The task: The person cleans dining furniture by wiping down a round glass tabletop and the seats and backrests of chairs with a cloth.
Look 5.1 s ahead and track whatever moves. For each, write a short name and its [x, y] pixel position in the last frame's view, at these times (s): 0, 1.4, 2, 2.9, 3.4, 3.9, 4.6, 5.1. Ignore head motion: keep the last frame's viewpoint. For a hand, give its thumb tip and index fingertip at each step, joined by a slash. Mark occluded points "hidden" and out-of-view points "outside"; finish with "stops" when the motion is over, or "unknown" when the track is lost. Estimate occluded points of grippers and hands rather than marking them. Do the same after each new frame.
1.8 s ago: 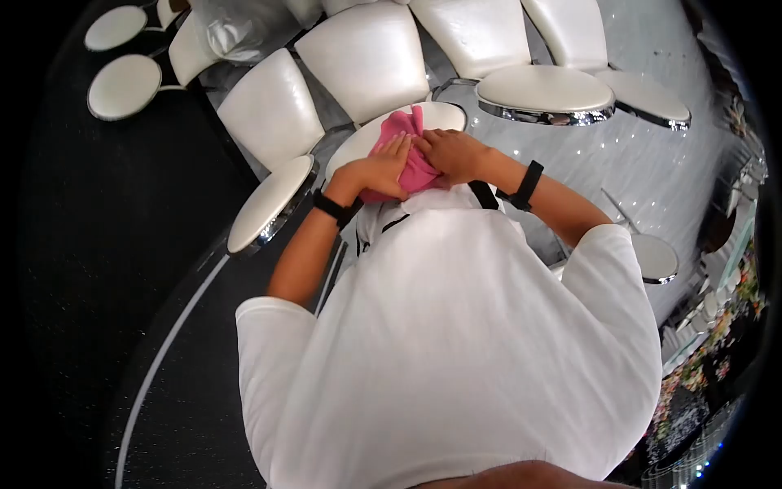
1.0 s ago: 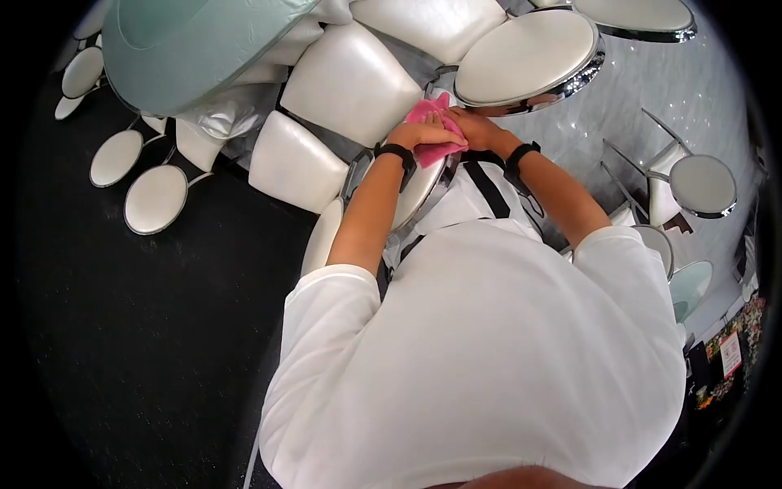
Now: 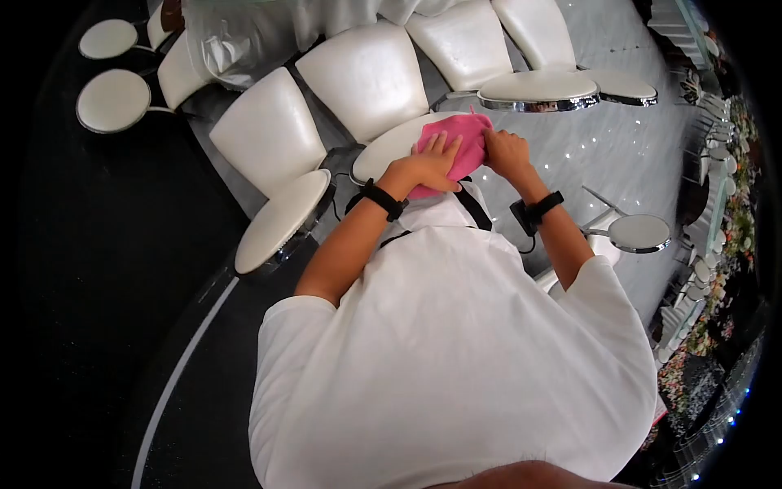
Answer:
pink cleaning cloth: [455, 147] [428, 112] [465, 133] [235, 293] [284, 227] [249, 271] [265, 241] [241, 276]
left hand: [459, 190]/[457, 134] [416, 119]/[419, 118] [437, 135]/[438, 138] [243, 302]/[222, 294] [288, 263]/[280, 247] [256, 287]/[233, 263] [280, 248]/[260, 232] [243, 285]/[235, 274]
right hand: [488, 148]/[489, 134] [453, 103]/[450, 104] [485, 135]/[487, 135] [251, 281]/[241, 283] [304, 214]/[303, 216] [273, 263]/[259, 265] [296, 229]/[265, 229] [253, 290]/[237, 273]

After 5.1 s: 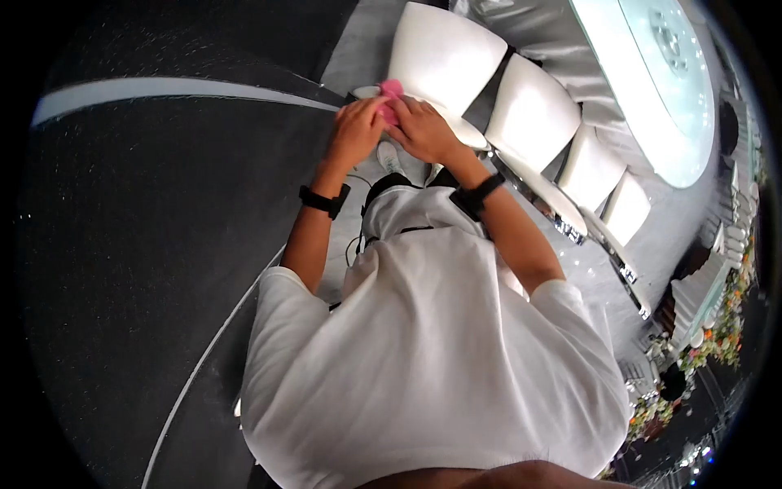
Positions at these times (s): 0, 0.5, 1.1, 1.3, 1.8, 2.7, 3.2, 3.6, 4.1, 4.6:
pink cleaning cloth: [389, 103] [463, 120] [429, 119] [384, 109] [396, 98] [450, 117] [476, 111] [482, 121] [478, 109] [480, 116]
left hand: [378, 110]/[382, 94] [474, 145]/[482, 130] [410, 125]/[420, 116] [367, 107]/[374, 96] [383, 104]/[395, 86] [446, 99]/[437, 96] [459, 105]/[456, 97] [473, 118]/[467, 103] [471, 106]/[471, 91] [480, 108]/[459, 107]
right hand: [384, 124]/[387, 96] [482, 151]/[482, 137] [432, 140]/[437, 124] [383, 116]/[387, 101] [402, 117]/[408, 102] [468, 117]/[475, 104] [480, 114]/[484, 107] [488, 131]/[488, 118] [485, 123]/[482, 108] [486, 124]/[485, 113]

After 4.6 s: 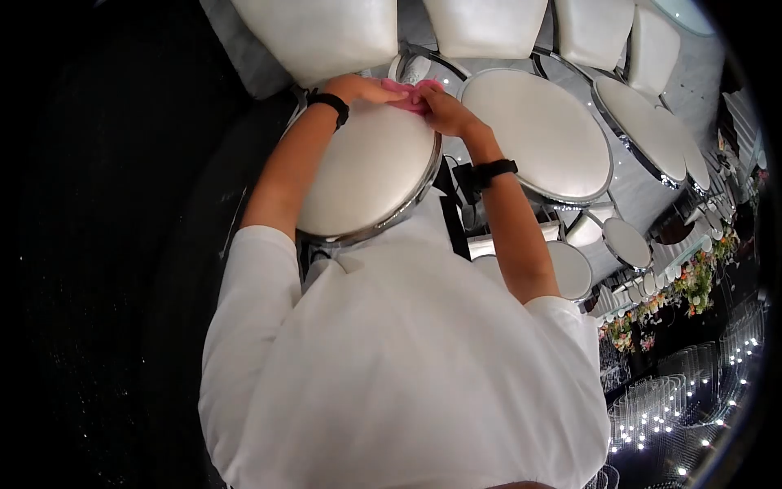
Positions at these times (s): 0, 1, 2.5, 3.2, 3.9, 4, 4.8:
pink cleaning cloth: [411, 95] [327, 84] [329, 50] outside outside outside outside
left hand: [404, 92]/[383, 83] [315, 90]/[310, 95] [315, 49]/[319, 37] [363, 5]/[366, 0] outside outside outside
right hand: [423, 109]/[414, 95] [340, 96]/[348, 97] [338, 44]/[344, 48] outside outside outside outside

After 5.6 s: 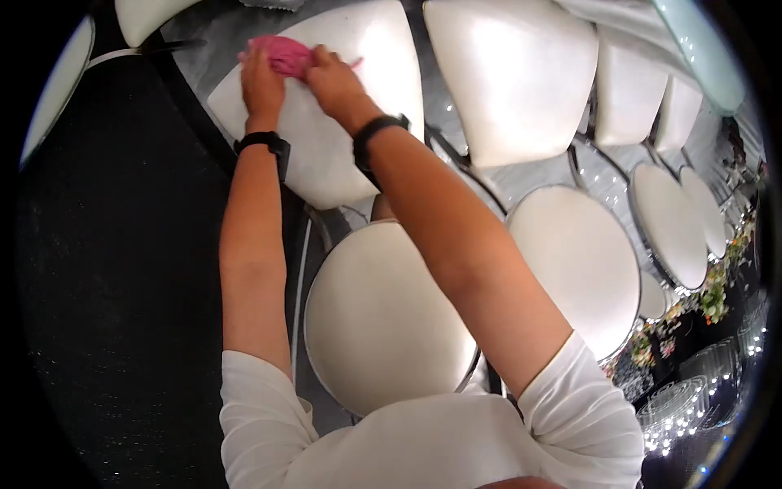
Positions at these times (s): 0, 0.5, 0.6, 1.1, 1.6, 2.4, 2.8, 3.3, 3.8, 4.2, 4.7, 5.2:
pink cleaning cloth: [285, 55] [302, 51] [312, 53] [239, 96] [329, 115] [286, 144] [249, 143] [277, 148] [315, 175] [306, 158] [316, 185] [292, 119]
left hand: [265, 68]/[256, 42] [295, 34]/[299, 14] [299, 30]/[302, 11] [215, 104]/[205, 86] [333, 131]/[301, 96] [289, 170]/[265, 159] [265, 141]/[240, 129] [265, 153]/[255, 142] [311, 177]/[287, 166] [302, 167]/[298, 161] [319, 194]/[324, 180] [305, 129]/[268, 120]
right hand: [307, 81]/[299, 73] [322, 78]/[321, 65] [326, 77]/[326, 65] [295, 92]/[320, 64] [302, 91]/[325, 63] [316, 186]/[314, 163] [268, 163]/[251, 139] [291, 166]/[278, 157] [327, 187]/[326, 176] [312, 176]/[313, 168] [323, 195]/[331, 183] [299, 122]/[302, 119]

